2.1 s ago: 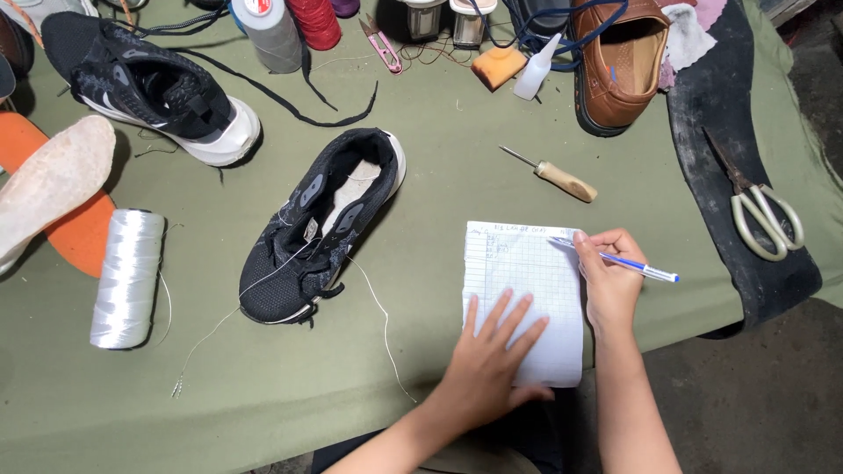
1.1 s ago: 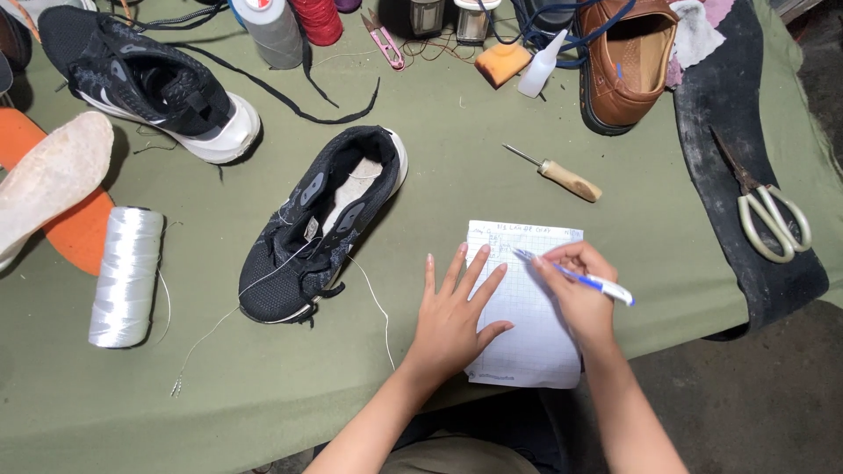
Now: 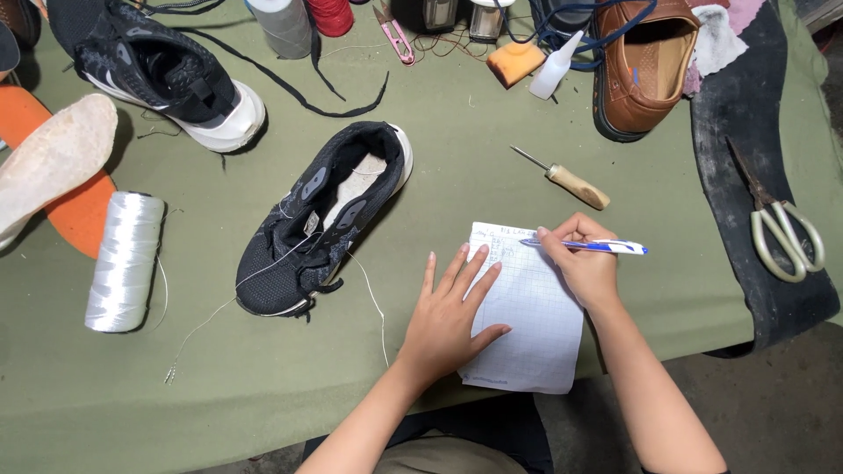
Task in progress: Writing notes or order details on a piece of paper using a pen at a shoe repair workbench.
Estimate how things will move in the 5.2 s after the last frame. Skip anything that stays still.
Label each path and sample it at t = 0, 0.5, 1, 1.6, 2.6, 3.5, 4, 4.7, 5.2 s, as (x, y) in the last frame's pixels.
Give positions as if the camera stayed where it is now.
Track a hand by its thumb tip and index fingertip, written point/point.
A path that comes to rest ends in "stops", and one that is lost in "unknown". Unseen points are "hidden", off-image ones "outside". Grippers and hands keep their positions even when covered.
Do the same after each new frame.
blue and white ballpoint pen: (585, 246) (585, 251) (581, 249) (580, 253) (577, 271) (572, 299) (568, 316) (561, 352) (632, 323)
left hand: (512, 327)/(499, 265) (511, 323)/(501, 264) (511, 319)/(500, 263) (511, 318)/(500, 263) (502, 306)/(501, 262) (495, 300)/(501, 262) (494, 302)/(500, 264) (492, 302)/(499, 265) (479, 290)/(489, 253)
right hand: (540, 230)/(550, 238) (546, 229)/(550, 244) (544, 229)/(547, 244) (542, 234)/(546, 248) (536, 253)/(543, 270) (530, 280)/(540, 301) (524, 299)/(537, 321) (515, 339)/(534, 356) (572, 307)/(582, 321)

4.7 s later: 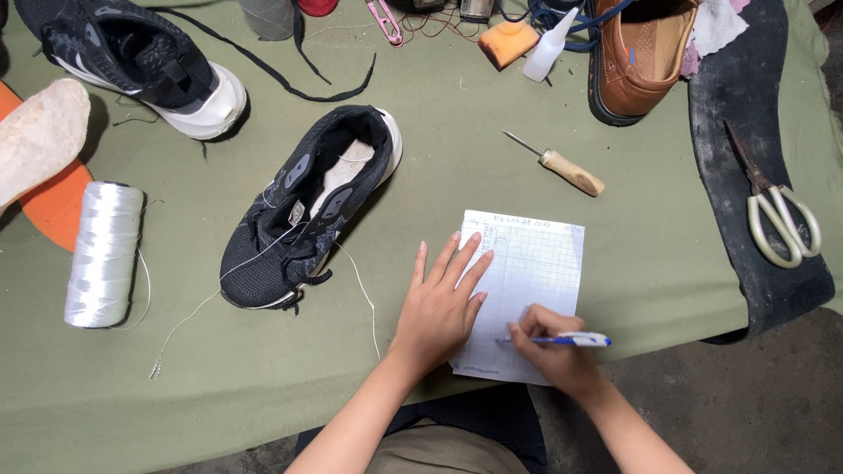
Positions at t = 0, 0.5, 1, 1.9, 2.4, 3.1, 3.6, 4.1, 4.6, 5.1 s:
blue and white ballpoint pen: (555, 341) (626, 310) (605, 225) (602, 225) (598, 228) (596, 243) (594, 258) (592, 272) (590, 290) (588, 311)
sheet of white grid paper: (518, 298) (506, 287) stops
left hand: (485, 292)/(491, 253) (472, 279)/(482, 241) (512, 298)/(520, 254) stops
right hand: (508, 329)/(527, 346) (566, 295)/(576, 310) (567, 207)/(572, 220) (566, 206)/(569, 220) (563, 208)/(567, 222) (560, 225)/(564, 239) (555, 240)/(560, 255) (552, 253)/(558, 271) (548, 270)/(555, 289) (546, 289)/(556, 311)

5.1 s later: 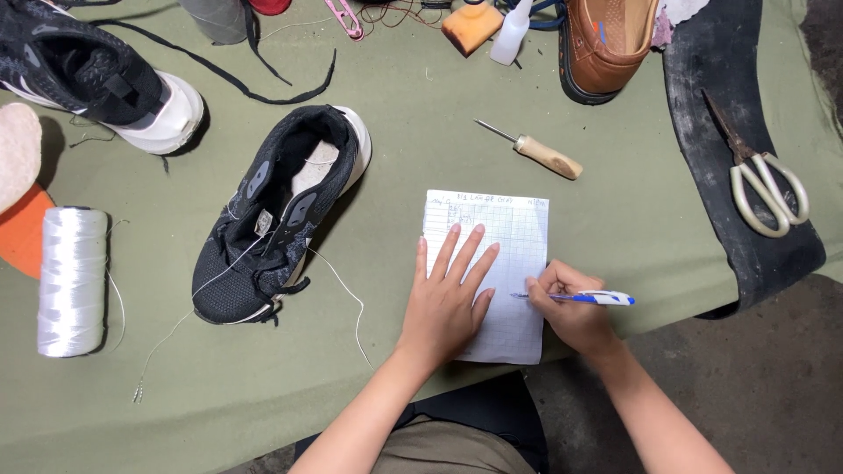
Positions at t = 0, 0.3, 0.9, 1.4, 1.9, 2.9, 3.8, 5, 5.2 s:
blue and white ballpoint pen: (573, 298) (574, 297) (578, 285) (580, 273) (559, 260) (552, 265) (549, 286) (527, 218) (519, 244)
sheet of white grid paper: (485, 276) (485, 276) (484, 278) (466, 240) stops
left hand: (493, 289)/(497, 246) (493, 290)/(497, 246) (479, 242)/(479, 204) (434, 162)/(428, 138) (484, 225)/(495, 203) (482, 224)/(494, 203) (482, 224)/(494, 202) (427, 211)/(436, 183) (433, 214)/(442, 191)
right hand: (529, 279)/(541, 300) (533, 275)/(542, 296) (537, 266)/(544, 285) (538, 253)/(543, 258) (518, 238)/(523, 256) (510, 246)/(516, 264) (507, 266)/(517, 287) (488, 208)/(496, 222) (479, 227)/(485, 242)

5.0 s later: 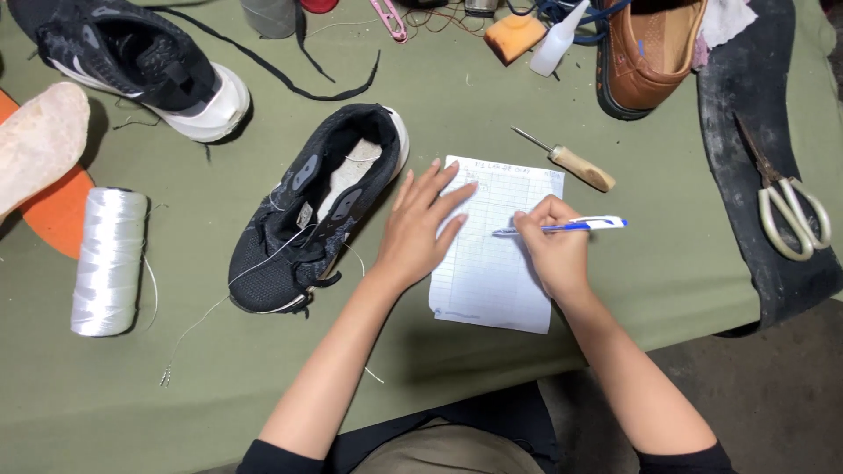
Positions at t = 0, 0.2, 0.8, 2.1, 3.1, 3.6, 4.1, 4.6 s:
blue and white ballpoint pen: (560, 228) (550, 252) (546, 253) (540, 278) (532, 313) (577, 237) (556, 174) (560, 175)
right hand: (521, 215)/(528, 229) (510, 233)/(515, 248) (510, 232)/(513, 247) (501, 255)/(506, 273) (490, 290)/(500, 311) (531, 222)/(538, 239) (526, 158)/(529, 170) (529, 160)/(534, 172)

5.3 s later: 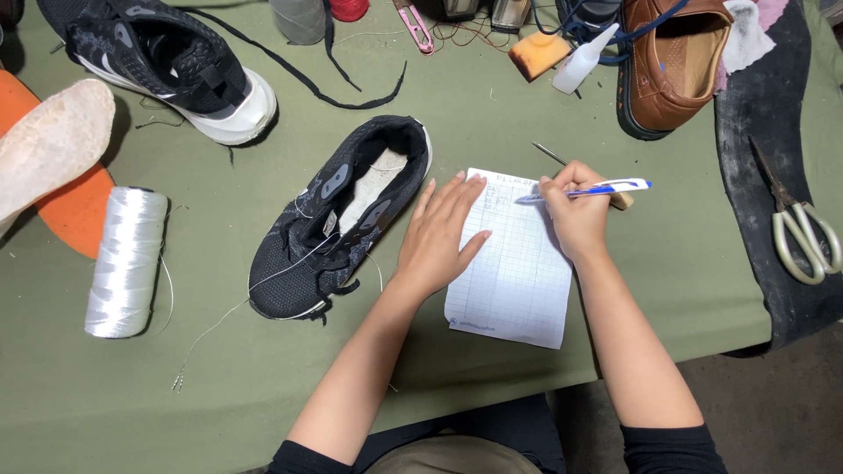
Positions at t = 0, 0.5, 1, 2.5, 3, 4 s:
blue and white ballpoint pen: (584, 192) (653, 237) (653, 291) (624, 269) (565, 201) (570, 209)
sheet of white grid paper: (512, 257) (516, 259) (541, 274) stops
left hand: (485, 230)/(481, 184) (458, 236)/(455, 214) (463, 250)/(462, 228) (497, 268)/(499, 224) stops
right hand: (544, 178)/(550, 189) (618, 201)/(623, 202) (627, 259)/(629, 252) (589, 239)/(594, 241) (525, 181)/(536, 189) (533, 184)/(538, 199)

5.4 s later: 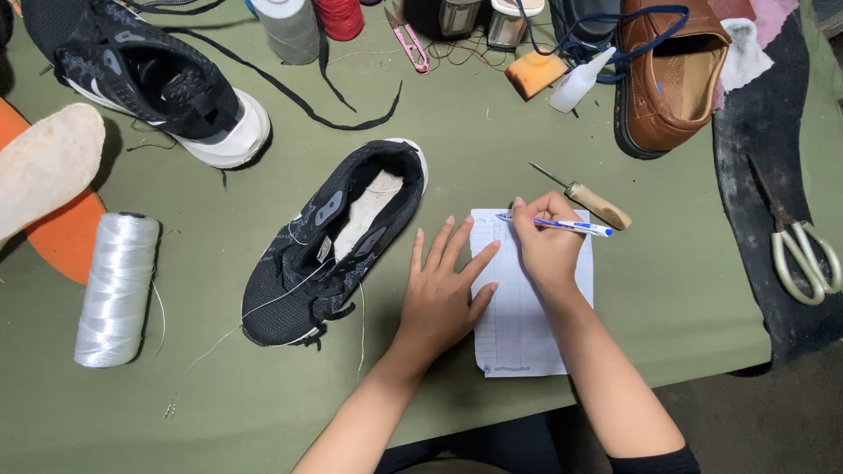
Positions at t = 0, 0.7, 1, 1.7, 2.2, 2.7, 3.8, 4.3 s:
blue and white ballpoint pen: (555, 224) (557, 226) (539, 213) (582, 210) (671, 290) (638, 240) (615, 219) (615, 216)
left hand: (495, 282)/(499, 244) (494, 282)/(498, 244) (493, 281)/(496, 245) (493, 282)/(498, 245) (486, 281)/(495, 246) (573, 333)/(574, 284) (578, 332)/(579, 278) (578, 332)/(579, 278)
right hand: (518, 202)/(521, 218) (522, 205)/(524, 220) (501, 199)/(506, 213) (548, 187)/(553, 202) (642, 251)/(645, 256) (596, 214)/(607, 224) (578, 202)/(581, 216) (579, 202)/(582, 215)

